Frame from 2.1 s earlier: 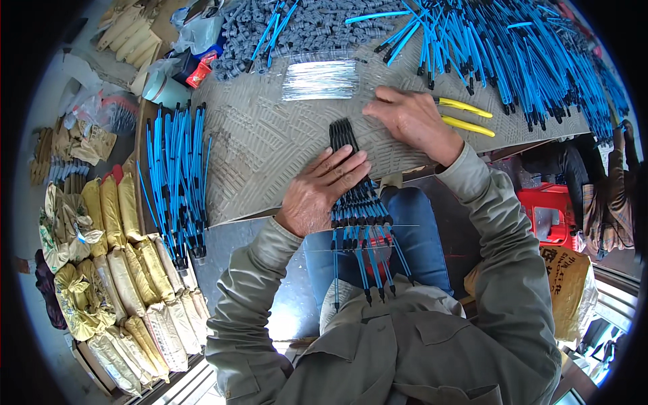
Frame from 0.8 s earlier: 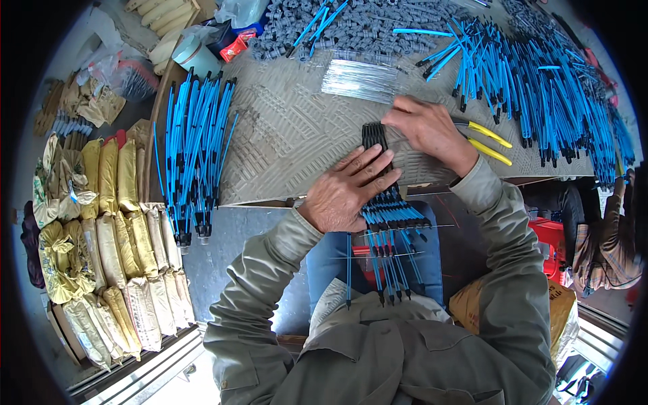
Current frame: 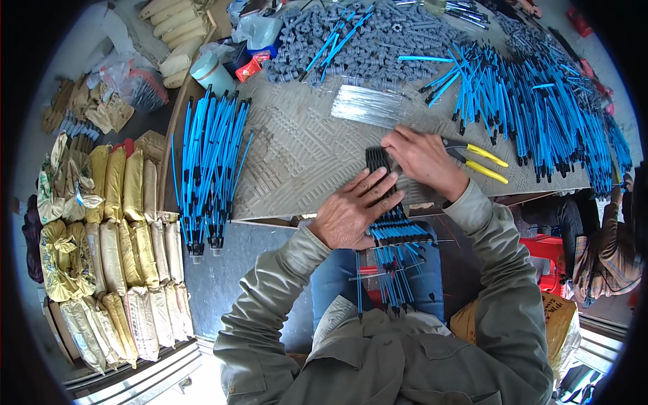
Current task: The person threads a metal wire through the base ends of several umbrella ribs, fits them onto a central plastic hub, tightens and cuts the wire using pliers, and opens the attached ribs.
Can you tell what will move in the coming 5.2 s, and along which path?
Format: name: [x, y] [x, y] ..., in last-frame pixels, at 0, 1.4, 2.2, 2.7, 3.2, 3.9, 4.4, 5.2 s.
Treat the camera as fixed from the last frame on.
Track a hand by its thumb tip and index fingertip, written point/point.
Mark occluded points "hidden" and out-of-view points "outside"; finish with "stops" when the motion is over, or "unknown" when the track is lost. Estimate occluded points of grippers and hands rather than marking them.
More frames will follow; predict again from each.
bundle of blue and black umbrella ribs: [393, 228] [387, 236] [391, 235] [395, 238] [391, 229] [389, 227] [389, 228] [391, 263]
thin metal wire: hidden [387, 243] [387, 238] [401, 236] [408, 237] [406, 239] [401, 238] [426, 241]
left hand: [384, 238]/[402, 193] [382, 224]/[394, 185] [386, 226]/[395, 184] unknown
right hand: [395, 150]/[391, 145] [401, 249]/[404, 233] [412, 249]/[411, 238] [418, 246]/[418, 232] [422, 247]/[423, 235] [417, 251]/[424, 235] [414, 250]/[420, 234] [374, 254]/[380, 241]

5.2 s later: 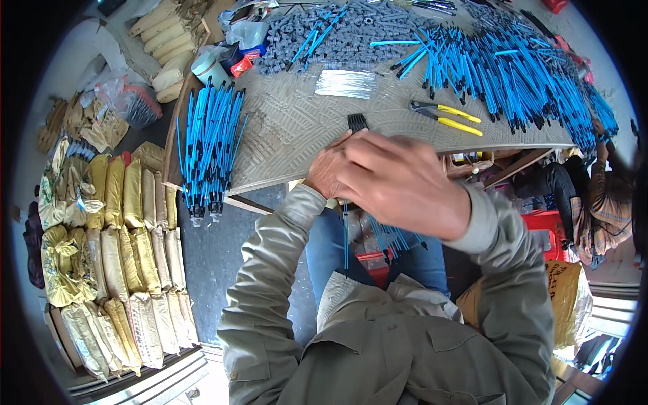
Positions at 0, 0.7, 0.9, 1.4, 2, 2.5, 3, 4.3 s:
bundle of blue and black umbrella ribs: [382, 221] [374, 187] [375, 186] [389, 182] [373, 185] stops
thin metal wire: [406, 180] [427, 176] [402, 186] [395, 171] [427, 155] [425, 152] [402, 183] hidden
left hand: [377, 190]/[378, 144] [374, 196]/[377, 149] [372, 198]/[374, 149] [364, 202]/[370, 148] [371, 199]/[371, 146] [373, 197]/[377, 147] [375, 204]/[381, 157] [374, 198]/[376, 148]
right hand: [356, 185]/[360, 169] [446, 187]/[445, 179] [428, 191]/[429, 183] [423, 186]/[422, 175] [445, 168]/[447, 159] [450, 164]/[452, 150] [429, 187]/[431, 179] [436, 126]/[445, 108]

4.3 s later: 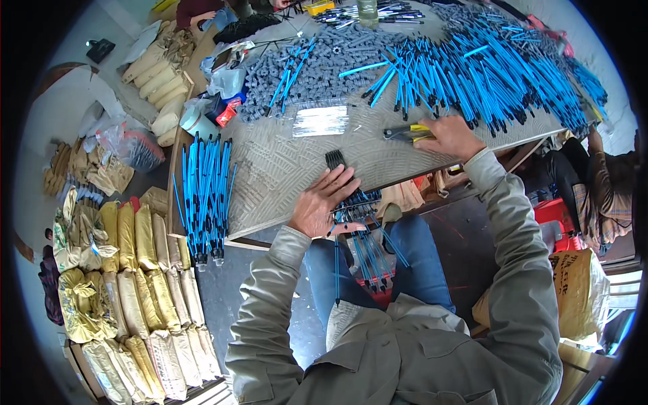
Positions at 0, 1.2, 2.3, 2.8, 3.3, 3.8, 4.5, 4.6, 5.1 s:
yellow-handled pliers: [417, 133] [360, 153] stops
thin metal wire: hidden hidden [402, 193] [369, 202] [362, 207] [362, 212] [379, 212] stops
left hand: [361, 228]/[358, 180] [341, 245]/[319, 183] [331, 254]/[314, 228] [352, 237]/[341, 213] [367, 233]/[364, 208] [368, 223]/[371, 207] stops
right hand: [418, 146]/[425, 124] [399, 218]/[397, 201] [417, 209]/[418, 203] [394, 205]/[394, 201] [379, 215]/[381, 209] [379, 216]/[382, 209] [404, 216]/[403, 211] stops

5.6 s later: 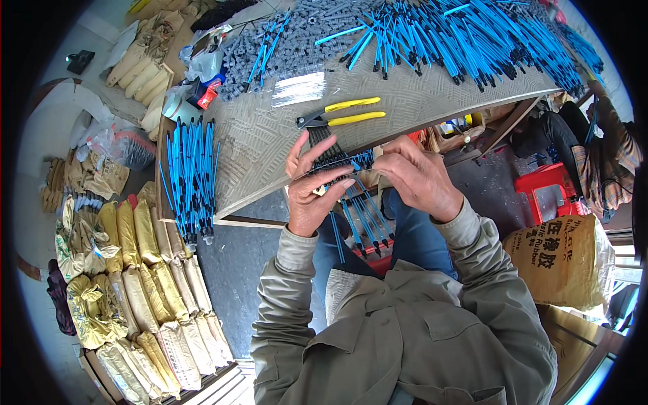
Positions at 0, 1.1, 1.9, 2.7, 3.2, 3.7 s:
bundle of blue and black umbrella ribs: [344, 181] [344, 187] [348, 185] [347, 189] [340, 186] [347, 197]
thin metal wire: [357, 170] [345, 183] [341, 180] hidden hidden hidden
left hand: [349, 185]/[352, 172] [355, 200]/[353, 170] [352, 206]/[351, 172] [351, 197]/[340, 182] [342, 189]/[338, 176] [316, 231]/[288, 175]
right hand: [386, 173]/[380, 165] [368, 185]/[365, 177] [361, 188]/[360, 179] [343, 203]/[323, 188] [335, 201]/[329, 191] [343, 198]/[341, 190]

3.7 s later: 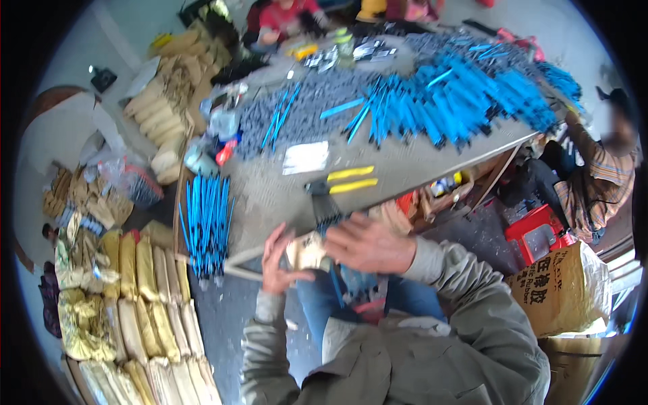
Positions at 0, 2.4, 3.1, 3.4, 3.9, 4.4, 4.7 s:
bundle of blue and black umbrella ribs: [344, 251] [346, 240] [343, 242] [340, 237] [335, 231] [397, 251] [399, 268]
yellow-handled pliers: [339, 182] [339, 182] [374, 171] [380, 174] stops
left hand: [317, 281]/[295, 232] [351, 238]/[355, 210] [342, 242]/[349, 213] [342, 246]/[345, 213] [345, 234]/[338, 207] [409, 271]/[410, 261] [377, 274]/[379, 259]
right hand: [341, 251]/[339, 245] [434, 151]/[427, 138] [378, 209]/[368, 172] [332, 253]/[311, 217] [321, 222]/[315, 207] [384, 241]/[376, 233] [392, 254]/[383, 254]

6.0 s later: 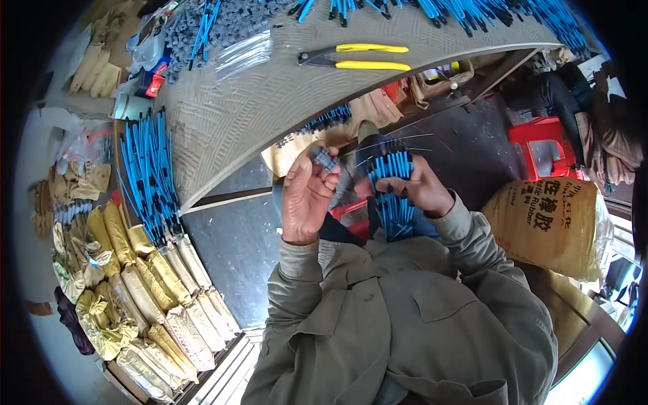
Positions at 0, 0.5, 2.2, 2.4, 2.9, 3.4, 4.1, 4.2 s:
bundle of blue and black umbrella ribs: [393, 187] [390, 202] [392, 205] [388, 208] [380, 208] [385, 216] [386, 225] [389, 226]
thin metal wire: [397, 140] [392, 160] [398, 166] [393, 172] [384, 170] [383, 178] [381, 189] [385, 191]
gray plastic hub: [325, 160] [345, 172] [355, 172] [348, 178] [341, 181] [344, 193] [346, 216] [350, 216]
left hand: [304, 159]/[318, 142] [326, 174]/[338, 154] [359, 198]/[341, 163] [358, 197]/[337, 166] [341, 198]/[332, 170] [348, 209]/[338, 181] [339, 230]/[346, 194] [344, 232]/[349, 195]
right hand: [385, 181]/[374, 182] [373, 206]/[363, 187] [373, 210]/[367, 187] [371, 215]/[364, 193] [367, 218]/[359, 201] [365, 218]/[364, 196] [372, 226]/[366, 206] [376, 227]/[368, 204]

